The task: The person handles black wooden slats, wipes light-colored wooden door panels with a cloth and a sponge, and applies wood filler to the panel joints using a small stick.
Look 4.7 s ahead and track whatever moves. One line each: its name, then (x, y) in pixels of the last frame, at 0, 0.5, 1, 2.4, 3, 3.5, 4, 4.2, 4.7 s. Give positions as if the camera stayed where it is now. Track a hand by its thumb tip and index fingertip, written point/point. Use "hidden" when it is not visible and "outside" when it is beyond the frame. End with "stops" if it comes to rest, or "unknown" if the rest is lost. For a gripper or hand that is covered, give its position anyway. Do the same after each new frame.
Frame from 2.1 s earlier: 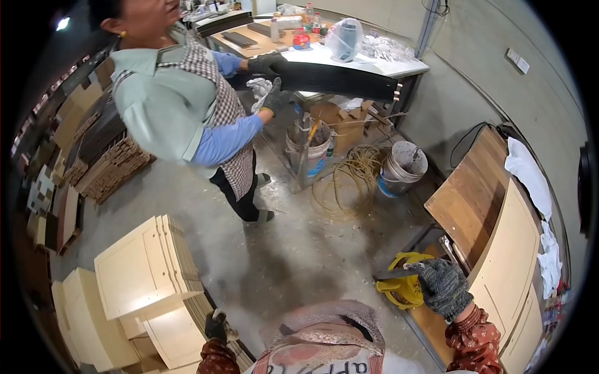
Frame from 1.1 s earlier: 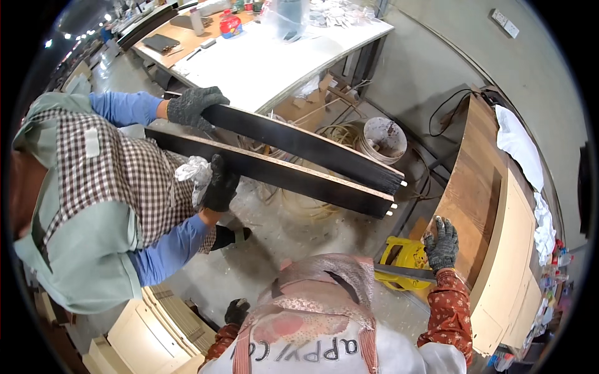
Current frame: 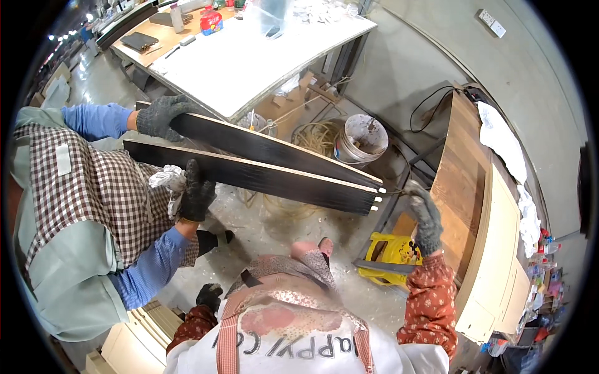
black wooden slat with dowels: (271, 150) (269, 158) (271, 158) (265, 159) (265, 165) (259, 166) (247, 163) (244, 162) (234, 156)
left hand: (221, 296)/(221, 290) (226, 288)/(224, 284) (222, 293)/(220, 284) (225, 291)/(226, 288) (225, 292)/(226, 286) (226, 291)/(225, 285) stops
right hand: (415, 202)/(412, 187) (379, 187)/(366, 184) (383, 204)/(372, 183) (376, 176)/(373, 177) (378, 185)/(373, 177) (380, 191)/(375, 180) (378, 188)/(372, 177) (379, 188)/(374, 179) (373, 185)/(368, 177)

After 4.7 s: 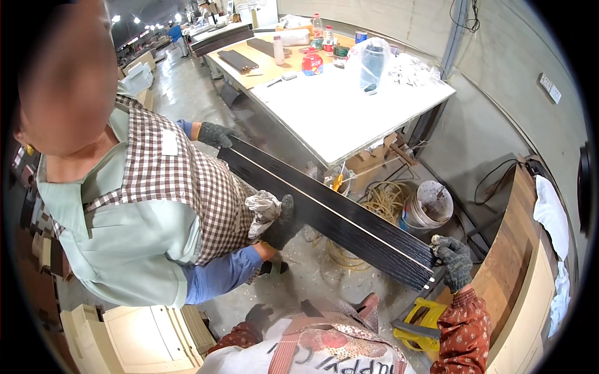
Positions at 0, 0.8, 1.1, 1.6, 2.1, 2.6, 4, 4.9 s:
black wooden slat with dowels: (328, 197) (338, 206) (339, 206) (345, 206) (353, 207) (355, 208) (373, 214) (364, 204)
black wooden slat with dowels: (318, 216) (318, 216) (318, 216) (325, 223) (328, 223) (330, 221) (325, 236) (331, 236)
crumpled cream wiping cloth: hidden hidden (302, 285) (347, 261) (348, 260) (350, 259) (343, 265) (344, 261)
left hand: (271, 315)/(272, 309) (270, 309)/(270, 301) (304, 263)/(310, 255) (341, 225)/(344, 218) (341, 221)/(345, 215) (347, 218)/(350, 214) (333, 221)/(331, 208) (338, 214)/(334, 202)
right hand: (439, 247)/(436, 239) (437, 247)/(435, 240) (437, 246)/(434, 238) (442, 249)/(437, 236) (449, 244)/(441, 237) (447, 246)/(439, 241) (457, 257)/(452, 247) (452, 229)/(438, 223)

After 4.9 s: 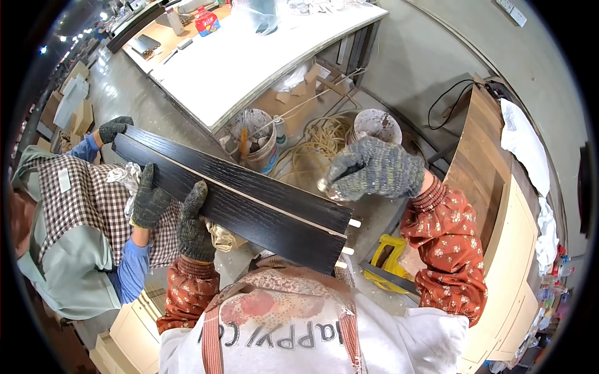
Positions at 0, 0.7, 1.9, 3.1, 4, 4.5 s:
black wooden slat with dowels: (223, 206) (223, 202) (222, 200) (222, 182) (208, 160) (215, 167)
crumpled cream wiping cloth: (223, 237) (224, 234) (226, 230) (232, 221) (234, 191) (226, 199)
left hand: (199, 189)/(197, 176) (200, 187)/(201, 177) (195, 189)/(199, 180) (210, 177)/(213, 170) (215, 154)/(221, 146) (202, 161)/(207, 150)
right hand: (348, 179)/(330, 171) (406, 144)/(357, 146) (300, 168)/(305, 158) (392, 188)/(393, 175) (423, 242)/(422, 236) (387, 191)/(387, 173)

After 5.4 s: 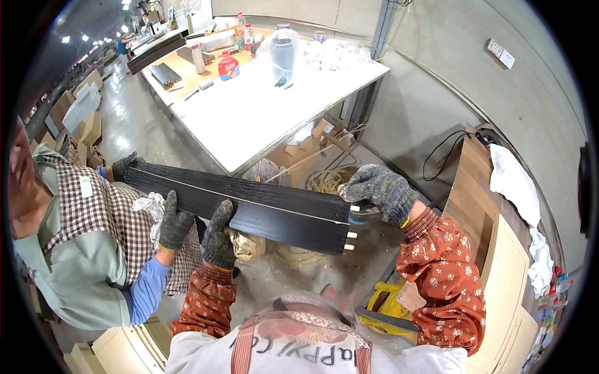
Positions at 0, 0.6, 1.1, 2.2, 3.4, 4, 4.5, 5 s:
black wooden slat with dowels: (234, 212) (231, 212) (229, 207) (194, 146) stops
crumpled cream wiping cloth: (246, 246) (246, 246) (248, 243) hidden hidden (224, 301) (211, 318) (199, 306)
left hand: (226, 207)/(230, 196) (225, 207)/(231, 197) (232, 201)/(240, 192) (247, 304)/(239, 298) (235, 341)/(236, 339) (225, 304)/(225, 300) (206, 303)/(206, 298) (200, 295)/(202, 288)
right hand: (360, 200)/(342, 189) (346, 213)/(349, 182) (361, 203)/(360, 177) unknown

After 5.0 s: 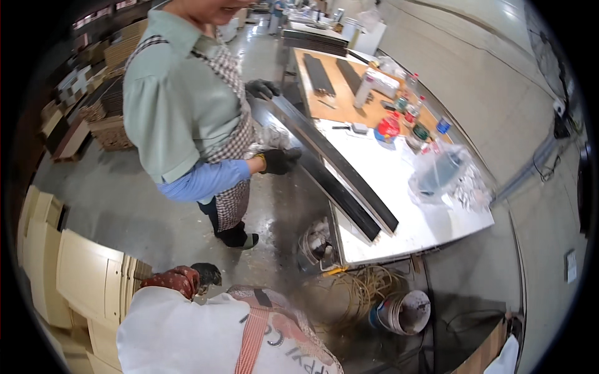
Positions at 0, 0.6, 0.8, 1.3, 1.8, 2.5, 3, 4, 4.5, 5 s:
crumpled cream wiping cloth: (201, 297) (199, 296) (182, 296) (168, 287) outside hidden hidden hidden hidden hidden
left hand: (209, 290)/(216, 287) (200, 285)/(208, 283) (195, 288)/(199, 286) (172, 285)/(179, 287) (235, 311)/(240, 310) unknown
right hand: outside outside (326, 354)/(329, 354) outside outside unknown

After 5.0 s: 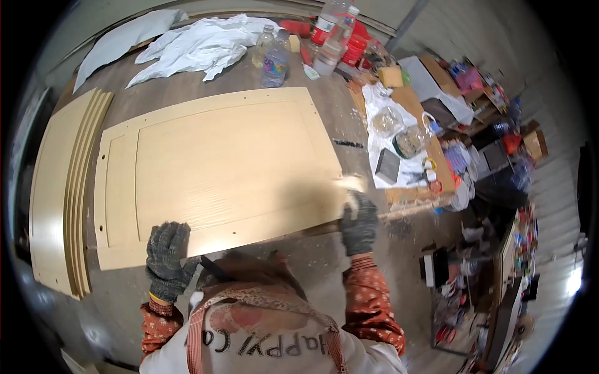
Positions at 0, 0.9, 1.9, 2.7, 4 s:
crumpled cream wiping cloth: (348, 192) (287, 110) (255, 77) (254, 82) (299, 112)
light wooden cabinet door panel: (220, 173) (212, 168) (199, 178) (185, 180) (212, 166)
left hand: (201, 258)/(189, 230) (261, 221)/(242, 202) (265, 231)/(265, 223) (249, 217)/(241, 207) (185, 228)/(169, 222)
right hand: (340, 207)/(349, 194) (286, 122)/(281, 103) (264, 79)/(262, 70) (260, 88)/(259, 74) (295, 126)/(290, 112)

